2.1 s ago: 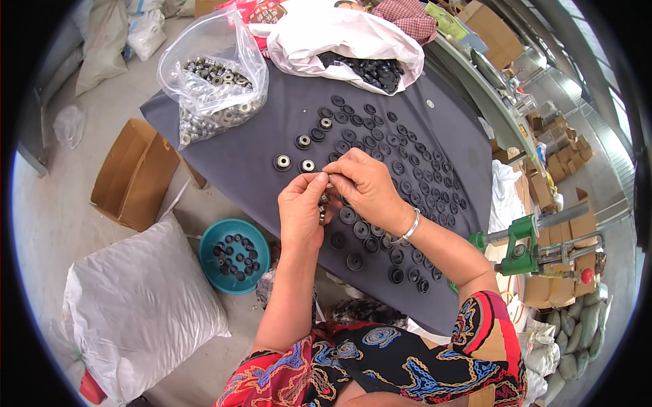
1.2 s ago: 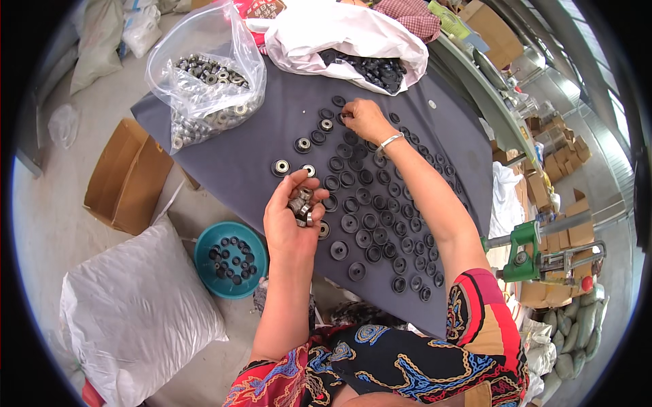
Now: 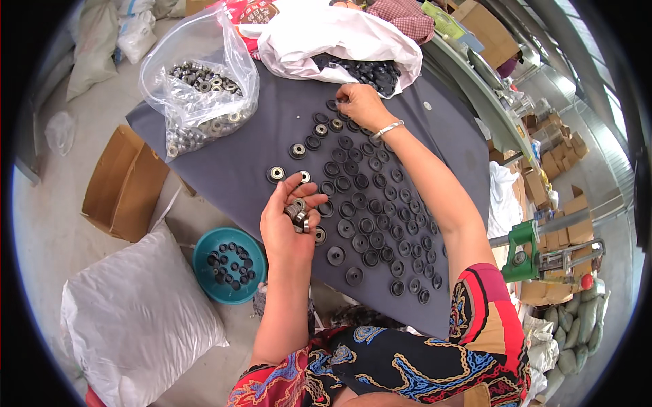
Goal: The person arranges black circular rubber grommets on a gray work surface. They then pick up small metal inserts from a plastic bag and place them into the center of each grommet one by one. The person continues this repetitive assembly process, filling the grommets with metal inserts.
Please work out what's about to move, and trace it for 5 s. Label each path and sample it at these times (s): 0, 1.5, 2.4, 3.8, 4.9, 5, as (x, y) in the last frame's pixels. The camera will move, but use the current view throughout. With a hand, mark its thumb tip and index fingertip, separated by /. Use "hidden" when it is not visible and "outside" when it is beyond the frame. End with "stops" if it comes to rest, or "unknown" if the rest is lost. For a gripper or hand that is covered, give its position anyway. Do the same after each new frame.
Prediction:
left hand: (278, 183)/(297, 177) (283, 183)/(311, 184) (277, 185)/(301, 182) (262, 186)/(291, 178) (297, 182)/(301, 190) (296, 182)/(299, 191)
right hand: (338, 106)/(337, 99) (315, 216)/(307, 204) (348, 140)/(347, 132) (339, 153)/(338, 146) (312, 182)/(307, 171) (314, 185)/(308, 174)

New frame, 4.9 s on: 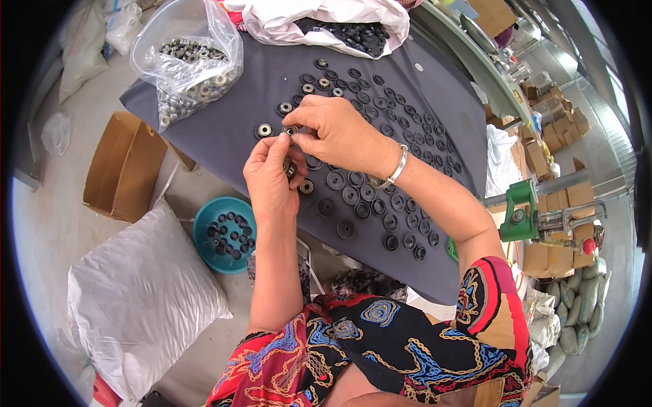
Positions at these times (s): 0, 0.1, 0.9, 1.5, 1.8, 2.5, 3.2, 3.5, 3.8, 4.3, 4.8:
first handful of metal inserts: (290, 169) (290, 168) (279, 167) (288, 165) (301, 165) (274, 155) (298, 157) (324, 163) (336, 171) (311, 166) (308, 166)
round metal insert: (289, 131) (290, 132) (336, 180) (321, 170) (321, 170) (321, 170) (321, 170) hidden hidden hidden hidden
round metal insert: hidden hidden hidden hidden hidden (363, 136) (347, 151) stops
round metal insert: hidden hidden hidden hidden hidden hidden hidden hidden hidden (349, 113) (339, 121)
left hand: (283, 134)/(287, 142) (282, 134)/(286, 142) (269, 135)/(279, 136) (266, 139)/(288, 134) (275, 143)/(304, 135) (258, 142)/(267, 129) (282, 141)/(298, 131) (306, 139)/(329, 134) (325, 144)/(342, 142) (292, 141)/(307, 133) (286, 144)/(304, 135)
right hand: (297, 132)/(293, 122) (299, 135)/(293, 125) (344, 185)/(340, 175) (336, 163)/(332, 153) (313, 187)/(303, 174) (367, 144)/(365, 133) (353, 157)/(352, 147) (341, 163)/(336, 150) (340, 167)/(337, 157) (353, 119)/(355, 110) (341, 124)/(343, 117)

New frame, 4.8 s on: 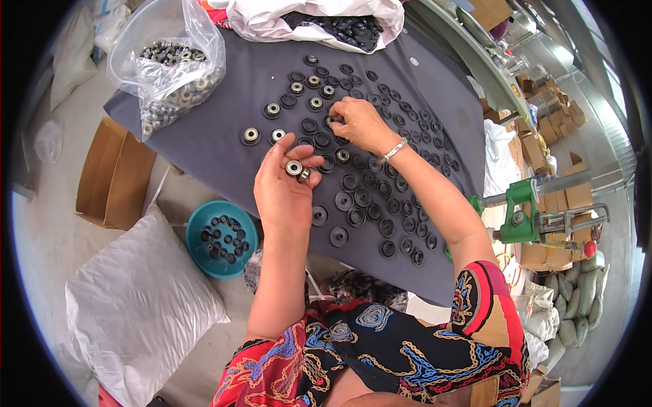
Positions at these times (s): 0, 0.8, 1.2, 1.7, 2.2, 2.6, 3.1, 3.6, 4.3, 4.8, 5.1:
round metal insert: hidden (307, 148) (339, 106) stops
round metal insert: hidden (314, 174) (309, 174) (306, 173) (306, 174) (307, 170) (317, 175) (355, 80) (352, 79) stops
left hand: (273, 149)/(293, 138) (282, 144)/(302, 137) (276, 147)/(298, 139) (274, 146)/(295, 139) (275, 147)/(295, 139) (275, 146)/(297, 137) (284, 146)/(307, 138) (282, 148)/(307, 138) (298, 142)/(318, 135) (286, 142)/(302, 133) (262, 141)/(275, 131)
right hand: (333, 124)/(335, 117) (319, 154)/(315, 141) (343, 111)/(341, 106) (335, 112)/(336, 105) (339, 112)/(339, 107) (340, 108)/(343, 105) (326, 184)/(321, 176) (355, 83)/(353, 78) (355, 84)/(354, 77) (365, 153)/(360, 146) (411, 232)/(412, 223)

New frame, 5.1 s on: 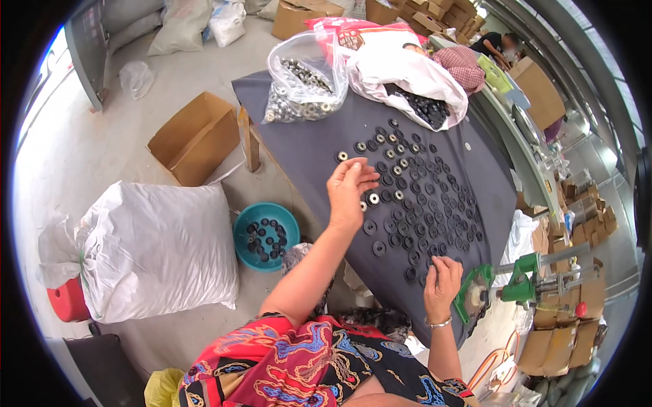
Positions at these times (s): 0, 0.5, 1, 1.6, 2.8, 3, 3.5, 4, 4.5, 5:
left hand: (356, 164)/(365, 162) (236, 247)/(236, 245) (248, 247)/(245, 246) (254, 249)/(252, 245) (250, 231)/(252, 231) (271, 168)/(271, 168) (321, 93)/(313, 81) (333, 100)/(320, 86) (319, 104)/(313, 94) (308, 64)/(307, 67)
right hand: (433, 268)/(436, 259) (450, 305)/(457, 295) (454, 309)/(465, 299) (454, 311)/(465, 302) (443, 309)/(455, 300) (441, 304)/(453, 294) (442, 302)/(454, 292) (444, 299)/(455, 292) (439, 303)/(452, 292) (437, 303)/(450, 292)

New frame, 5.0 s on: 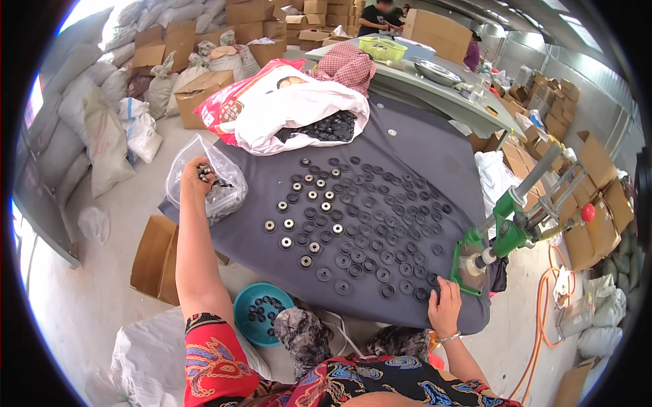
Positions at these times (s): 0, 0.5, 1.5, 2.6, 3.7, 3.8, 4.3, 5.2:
second handful of metal inserts: (206, 173) (219, 173) (359, 250) (322, 241) (320, 247) (324, 245) (325, 248) (328, 252)
round metal insert: hidden hidden hidden (404, 210) (348, 194) stops
left hand: (203, 155)/(205, 158) (205, 159)/(212, 157) (346, 227)/(361, 230) (302, 226)/(317, 224) (298, 231)/(316, 228) (301, 231)/(318, 227) (315, 229)/(329, 228) (305, 232)/(324, 232)
right hand: (434, 294)/(440, 279) (435, 290)/(441, 276) (395, 256)/(394, 242) (403, 218)/(402, 208) (348, 196)/(348, 191) (351, 195)/(352, 189) (331, 256)/(329, 252) (357, 190)/(356, 185)

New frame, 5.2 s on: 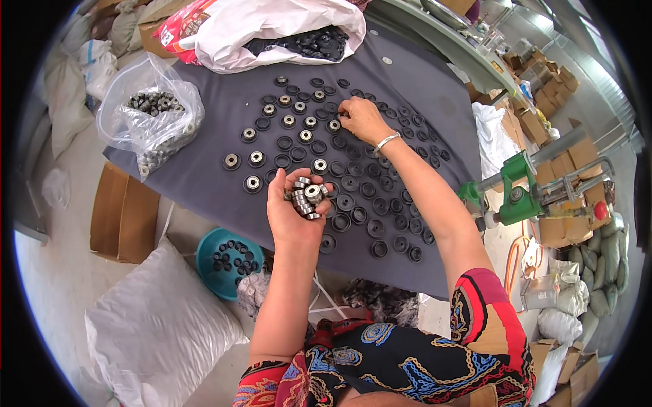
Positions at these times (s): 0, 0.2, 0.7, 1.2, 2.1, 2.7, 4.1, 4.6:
second handful of metal inserts: (308, 197) (308, 196) (316, 206) (321, 199) (322, 198) (342, 207) (331, 207) (332, 203)
round metal insert: hidden hidden hidden hidden hidden (341, 171) (346, 108) (349, 106)
left hand: (279, 171)/(304, 171) (276, 169)/(304, 169) (283, 165)/(311, 164) (292, 172)/(320, 168) (307, 169)/(319, 167) (327, 170)/(345, 171) (318, 175)/(333, 173) (318, 173)/(333, 172)
right hand: (343, 120)/(342, 114) (342, 118)/(342, 113) (306, 191)/(304, 181) (337, 105)/(337, 97) (323, 131)/(322, 122) (343, 176)/(338, 166) (346, 114)/(345, 104) (352, 108)/(350, 98)

